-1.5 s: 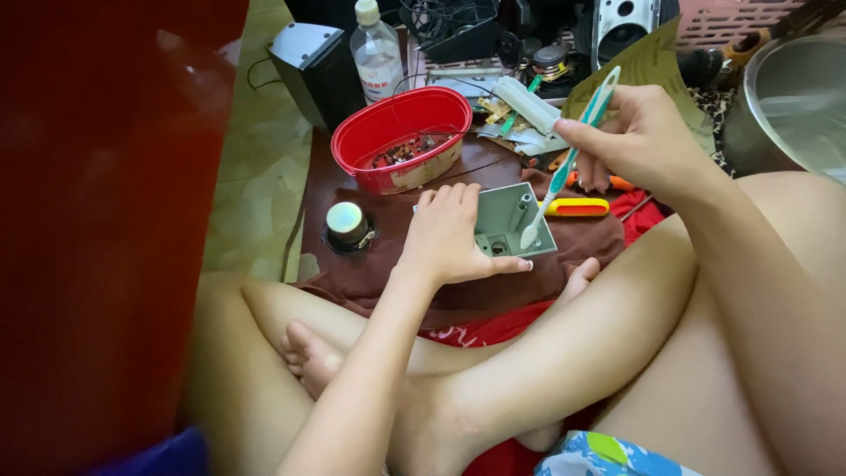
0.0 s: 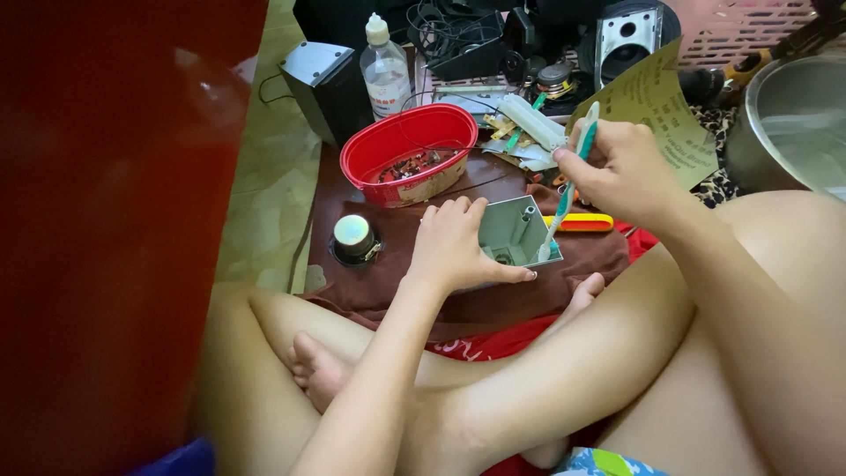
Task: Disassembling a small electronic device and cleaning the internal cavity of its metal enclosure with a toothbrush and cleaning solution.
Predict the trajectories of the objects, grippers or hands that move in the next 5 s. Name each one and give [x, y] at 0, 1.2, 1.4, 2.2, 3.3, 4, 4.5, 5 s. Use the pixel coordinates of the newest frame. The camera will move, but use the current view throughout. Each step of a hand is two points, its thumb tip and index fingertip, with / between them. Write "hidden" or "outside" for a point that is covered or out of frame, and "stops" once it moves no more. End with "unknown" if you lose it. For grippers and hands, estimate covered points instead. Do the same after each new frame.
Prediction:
teal and white toothbrush: [570, 186] [552, 196] [538, 213] [531, 210] [533, 186] [517, 206] stops
right hand: [565, 157]/[575, 175] [541, 174]/[558, 181] [529, 204]/[543, 201] [527, 210]/[528, 202] [523, 179]/[533, 175] [510, 190]/[515, 183] [505, 188]/[513, 187] [505, 182]/[514, 181]

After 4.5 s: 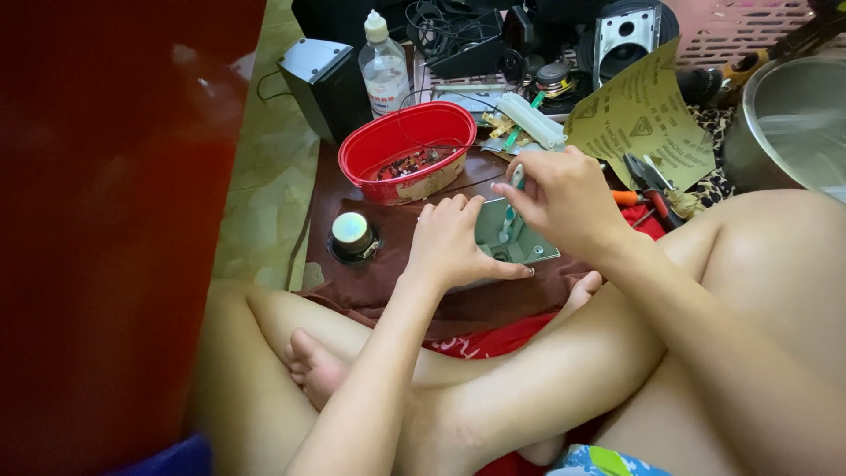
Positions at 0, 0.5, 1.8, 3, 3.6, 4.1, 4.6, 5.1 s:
teal and white toothbrush: [512, 206] [513, 201] [552, 163] [543, 166] [515, 198] [539, 189] [534, 188] [523, 210]
right hand: [503, 186]/[511, 184] [503, 180]/[512, 179] [554, 117]/[569, 135] [534, 125]/[553, 137] [507, 170]/[524, 177] [528, 146]/[551, 163] [524, 154]/[541, 163] [513, 179]/[526, 181]

